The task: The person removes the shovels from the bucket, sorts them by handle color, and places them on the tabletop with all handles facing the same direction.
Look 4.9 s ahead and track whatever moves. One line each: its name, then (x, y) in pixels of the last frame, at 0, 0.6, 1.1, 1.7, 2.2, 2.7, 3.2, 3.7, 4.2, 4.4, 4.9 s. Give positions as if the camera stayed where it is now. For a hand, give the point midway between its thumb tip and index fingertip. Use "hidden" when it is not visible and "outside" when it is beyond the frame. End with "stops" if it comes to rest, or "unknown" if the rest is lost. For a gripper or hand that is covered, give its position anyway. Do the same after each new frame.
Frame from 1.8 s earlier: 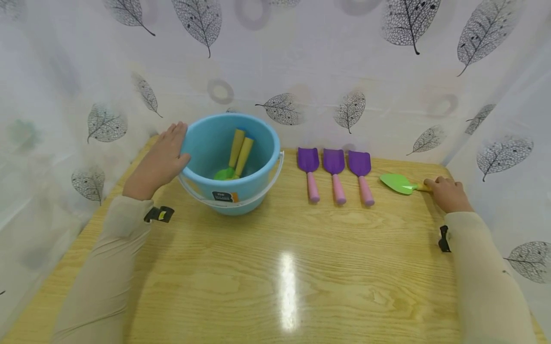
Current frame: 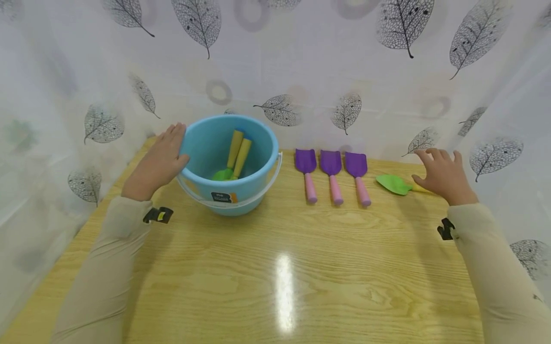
right hand: (416, 165) (395, 143) (375, 129) (327, 134) (287, 137) (256, 142) (239, 148) (233, 151) (229, 153) stops

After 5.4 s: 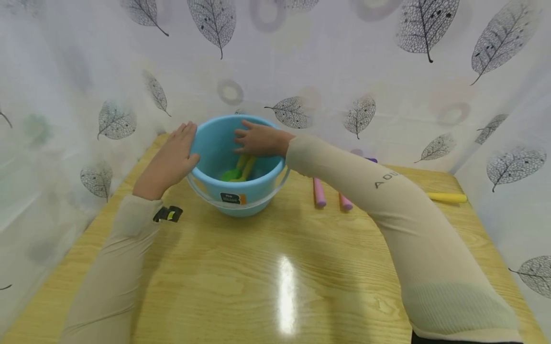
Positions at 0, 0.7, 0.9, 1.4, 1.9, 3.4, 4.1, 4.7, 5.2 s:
green pointed shovel with yellow handle: (240, 164) (235, 163) (235, 162) (237, 155) (236, 150) (240, 135) (258, 133) (273, 127) (296, 127)
right hand: (239, 153) (237, 151) (235, 150) (237, 145) (237, 137) (255, 125) (274, 125) (294, 123) (315, 126)

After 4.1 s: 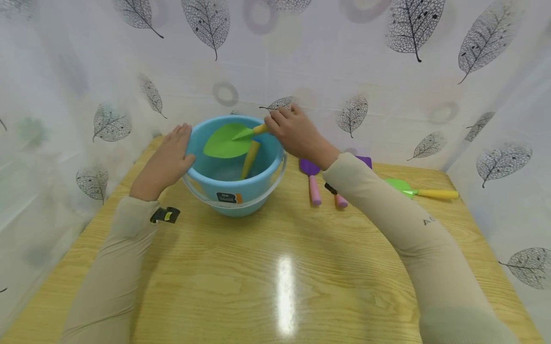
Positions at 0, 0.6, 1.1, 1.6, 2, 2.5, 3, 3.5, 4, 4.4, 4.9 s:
green pointed shovel with yellow handle: (252, 132) (267, 126) (290, 126) (313, 130) (331, 138) (347, 147) (365, 155) (384, 162) (402, 172) (416, 181) (423, 190)
right hand: (268, 125) (287, 122) (309, 125) (330, 132) (347, 140) (361, 150) (380, 157) (397, 164) (413, 173) (427, 182) (434, 192)

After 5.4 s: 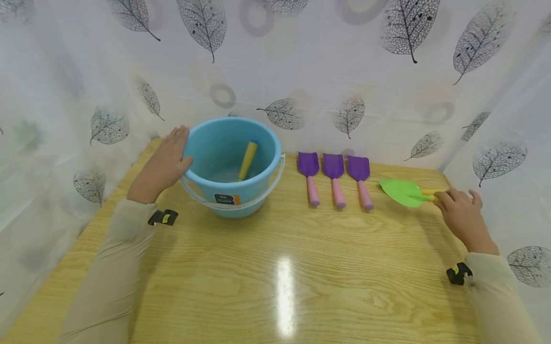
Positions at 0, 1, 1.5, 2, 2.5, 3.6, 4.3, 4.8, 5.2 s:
green pointed shovel with yellow handle: (426, 198) (427, 208) (425, 212) (424, 214) (424, 214) (423, 214) (414, 214) stops
right hand: (437, 200) (436, 211) (433, 215) (430, 217) (429, 217) (429, 216) (433, 204) (420, 184) (409, 170)

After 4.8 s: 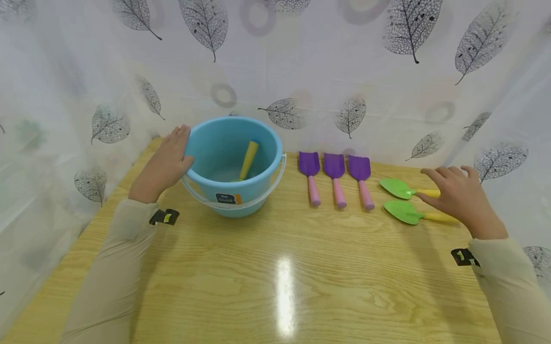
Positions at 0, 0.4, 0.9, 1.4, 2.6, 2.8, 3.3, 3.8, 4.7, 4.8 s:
right hand: (422, 184) (411, 170) (380, 153) (338, 143) (256, 136) (246, 141) (240, 148) (241, 154) (238, 160) (238, 160)

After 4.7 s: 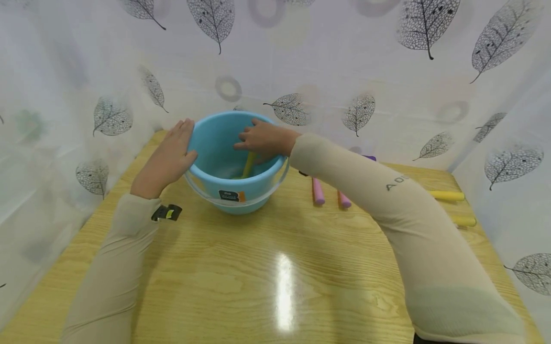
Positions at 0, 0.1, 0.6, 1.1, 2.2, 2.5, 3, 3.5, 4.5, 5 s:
yellow square shovel with yellow handle: (246, 172) (246, 172) (247, 171) (246, 171) (240, 169) (241, 168) (239, 163) (234, 152) (236, 146) (244, 143)
right hand: (242, 157) (243, 157) (248, 154) (249, 153) (239, 150) (241, 157) (236, 153) (236, 138) (243, 132) (256, 132)

